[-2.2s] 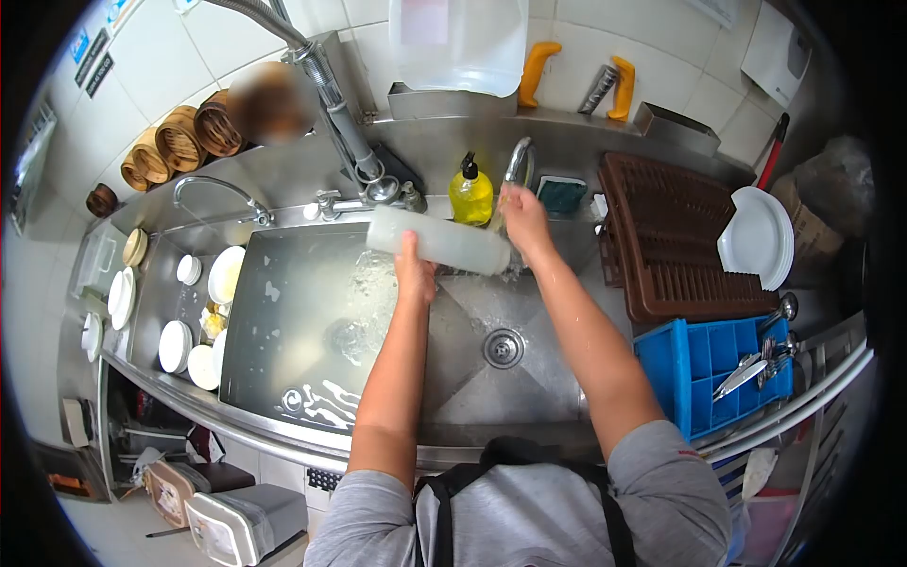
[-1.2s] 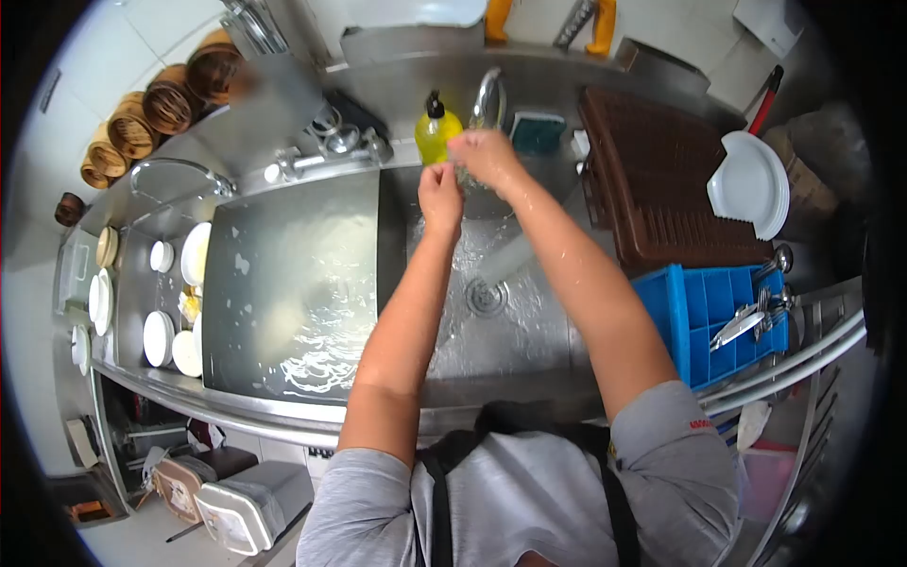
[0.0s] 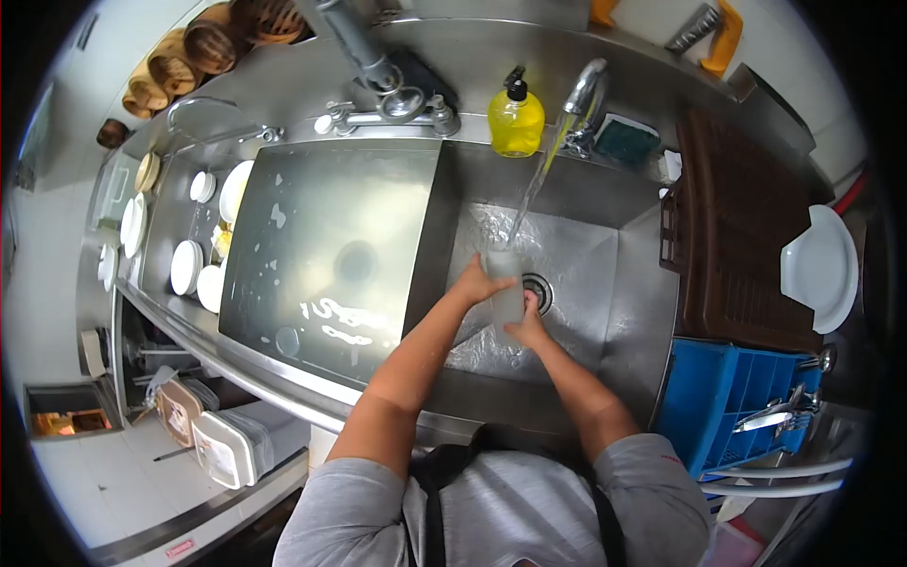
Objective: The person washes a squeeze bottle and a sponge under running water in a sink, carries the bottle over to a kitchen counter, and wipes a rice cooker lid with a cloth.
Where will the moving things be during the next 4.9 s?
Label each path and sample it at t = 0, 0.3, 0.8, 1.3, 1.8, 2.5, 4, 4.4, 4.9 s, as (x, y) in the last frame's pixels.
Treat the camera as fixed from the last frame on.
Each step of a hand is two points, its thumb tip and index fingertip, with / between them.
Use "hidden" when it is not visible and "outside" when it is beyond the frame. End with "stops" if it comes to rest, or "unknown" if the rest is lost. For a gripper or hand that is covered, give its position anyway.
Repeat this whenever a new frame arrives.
translucent squeeze bottle: (506, 285) (516, 255) (510, 224) (453, 182) (500, 183) (481, 186) (422, 177) (547, 233) (496, 207)
left hand: (511, 281)/(476, 254) (529, 247)/(494, 210) (430, 190)/(434, 189) (385, 173)/(422, 164) (522, 198)/(491, 156) (426, 143)/(417, 138) (423, 164)/(415, 152) (527, 180)/(533, 181) (506, 185)/(547, 232)
right hand: (503, 326)/(523, 292) (499, 289)/(539, 245) (522, 176)/(551, 145) (543, 184)/(535, 136) (527, 124)/(515, 118) (495, 190)/(526, 164) (542, 132)/(533, 127) (527, 135)/(526, 129) (488, 245)/(503, 169)

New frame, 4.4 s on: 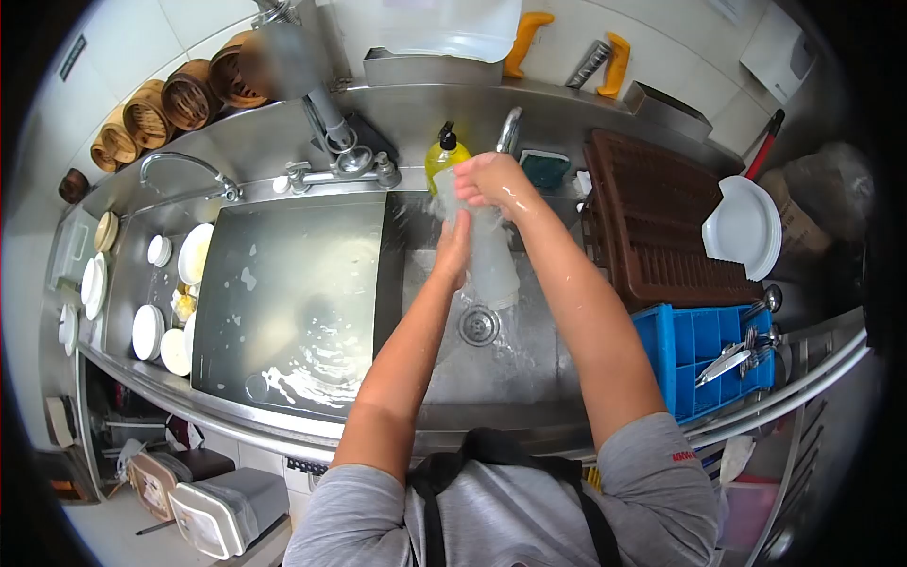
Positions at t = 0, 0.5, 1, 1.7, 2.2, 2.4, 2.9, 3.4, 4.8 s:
translucent squeeze bottle: (485, 248) (442, 229) (470, 280) (458, 240) (468, 205) (529, 206) (565, 181) (489, 233) (579, 260)
translucent bottle cap: hidden hidden hidden (274, 362) (341, 250) (428, 240) (463, 241) (423, 210) (475, 224)
left hand: (463, 210)/(467, 213) (446, 218)/(484, 253) (484, 273)/(449, 207) (294, 374)/(289, 372) (336, 233)/(354, 230) (418, 218)/(436, 220) (483, 209)/(494, 210) (404, 187)/(429, 189) (469, 206)/(491, 212)
right hand: (459, 173)/(458, 170) (441, 256)/(445, 199) (464, 225)/(486, 199) (467, 206)/(489, 174) (457, 218)/(452, 175) (478, 226)/(457, 199) (490, 220)/(481, 203) (458, 205)/(473, 172) (499, 264)/(498, 230)

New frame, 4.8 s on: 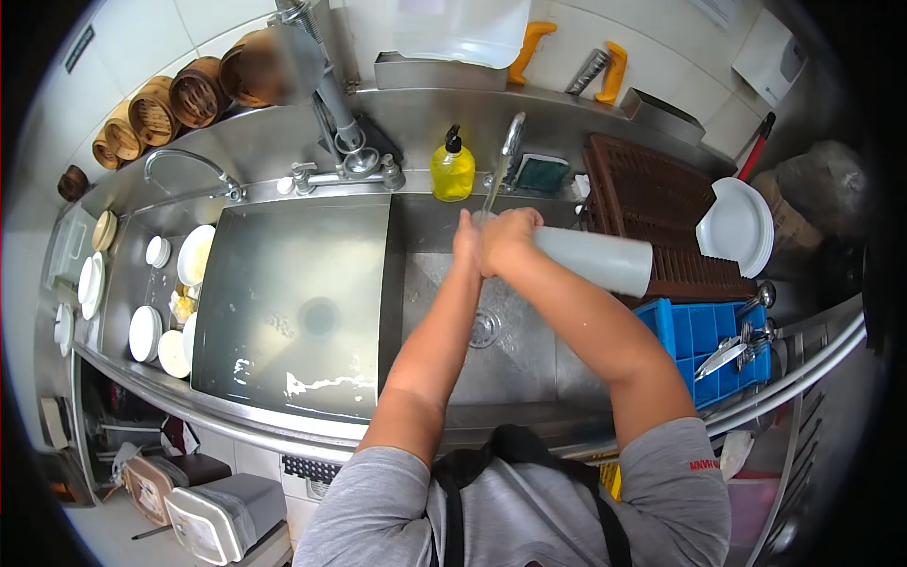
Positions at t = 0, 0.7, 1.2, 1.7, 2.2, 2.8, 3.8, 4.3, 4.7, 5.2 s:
translucent squeeze bottle: (581, 257) (466, 201) (419, 201) (332, 230) (206, 324) (151, 390) (242, 513) outside hidden hidden
translucent bottle cap: (482, 223) (432, 259) (422, 247) (339, 272) (222, 352) (172, 414) outside outside hidden hidden
left hand: (474, 206)/(495, 212) (418, 219)/(436, 239) (408, 206)/(425, 206) (335, 248)/(333, 235) (209, 337)/(210, 323) (151, 401)/(159, 392) outside outside unknown
right hand: (504, 262)/(502, 229) (477, 185)/(499, 160) (496, 194)/(479, 189) (507, 193)/(521, 186) (484, 209)/(496, 200) (304, 230)/(309, 230) (274, 541)/(263, 528) outside unknown

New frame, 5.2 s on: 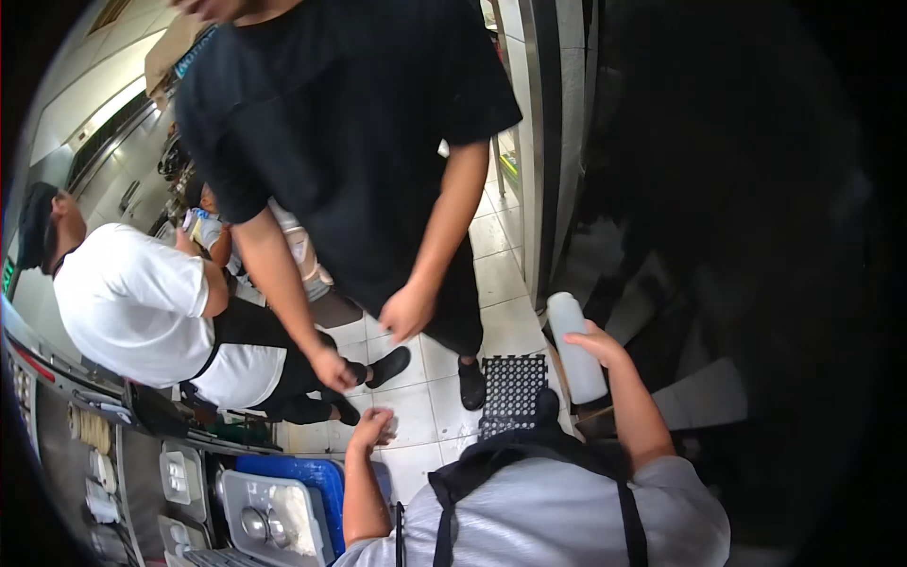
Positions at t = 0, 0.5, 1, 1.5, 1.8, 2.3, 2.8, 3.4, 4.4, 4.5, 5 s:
translucent squeeze bottle: (577, 347) (517, 207) (464, 211) (414, 161) (415, 135) (439, 91) (471, 75) (532, 65) (574, 37) stops
translucent bottle cap: (384, 425) hidden hidden hidden hidden (414, 105) (447, 76) (467, 65) (535, 47) (540, 48) (568, 49)
left hand: (389, 412)/(386, 414) (428, 425)/(432, 435) (404, 364)/(408, 373) (393, 158)/(395, 165) (404, 131)/(408, 136) (414, 88)/(419, 93) (450, 62)/(452, 66) (467, 55)/(472, 57) (532, 37)/(534, 40) (540, 39)/(541, 41) (562, 42)/(566, 38)
right hand: (565, 338)/(566, 325) (510, 182)/(498, 179) (442, 193)/(454, 182) (424, 145)/(417, 138) (428, 119)/(418, 115) (451, 69)/(459, 62) (479, 54)/(489, 63) (515, 50)/(527, 48) (564, 25)/(571, 20) stops

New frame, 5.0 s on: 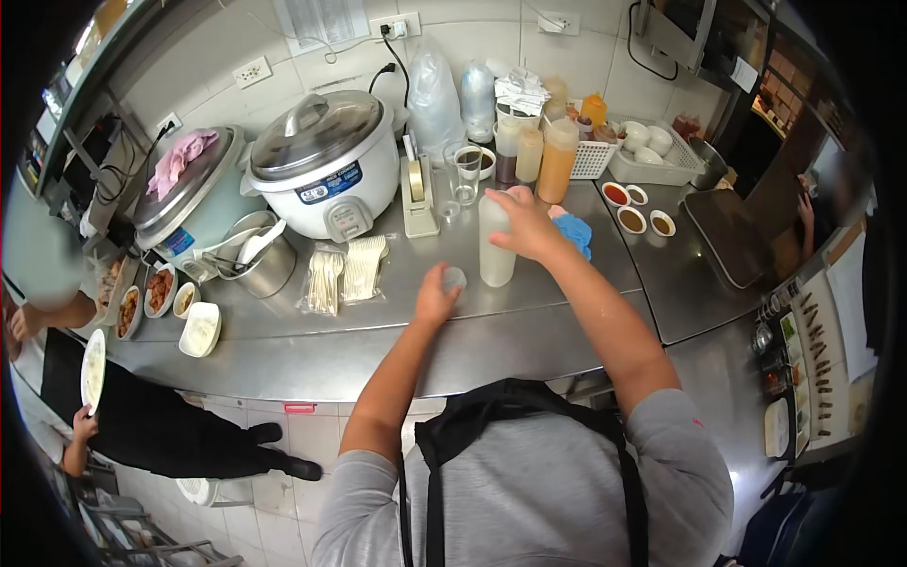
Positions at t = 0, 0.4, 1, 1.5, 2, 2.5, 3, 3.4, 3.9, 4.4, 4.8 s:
left hand: (457, 289)/(443, 265) (458, 290)/(439, 260) (345, 362)/(313, 350) (355, 368)/(324, 351) (360, 369)/(334, 348) (364, 372)/(342, 349) (346, 343)/(320, 324) (279, 302)/(250, 299) (292, 310)/(266, 312) (197, 206)/(181, 208) (181, 169)/(161, 172)
right hand: (497, 241)/(491, 192) (480, 241)/(486, 190) (535, 308)/(551, 282) (532, 314)/(546, 286) (531, 313)/(547, 287) (532, 310)/(548, 285) (533, 309)/(547, 284) (530, 314)/(534, 290) (529, 317)/(530, 297) (530, 313)/(537, 293) (510, 349)/(521, 331)

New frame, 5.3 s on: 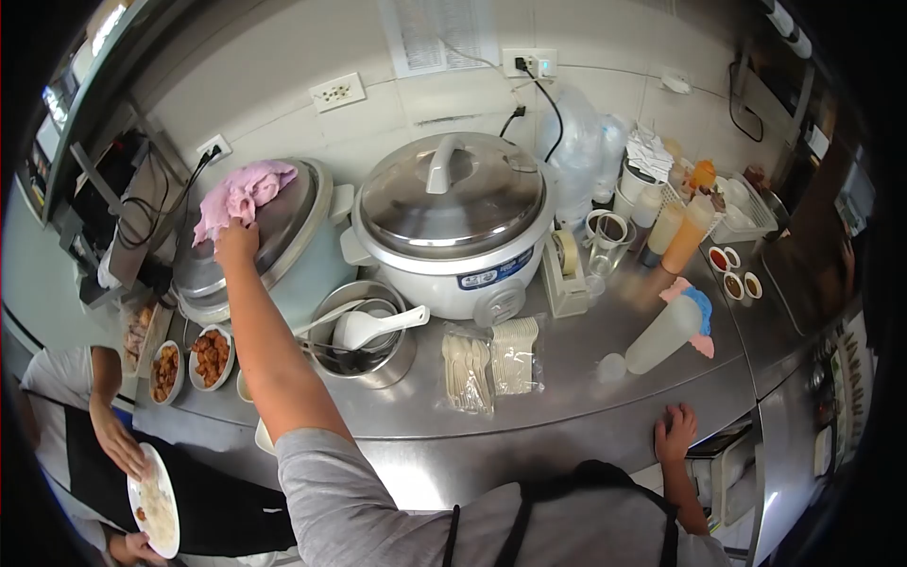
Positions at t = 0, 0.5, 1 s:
left hand: (256, 224)/(238, 223) (236, 209)/(210, 209) (231, 205)/(214, 210)

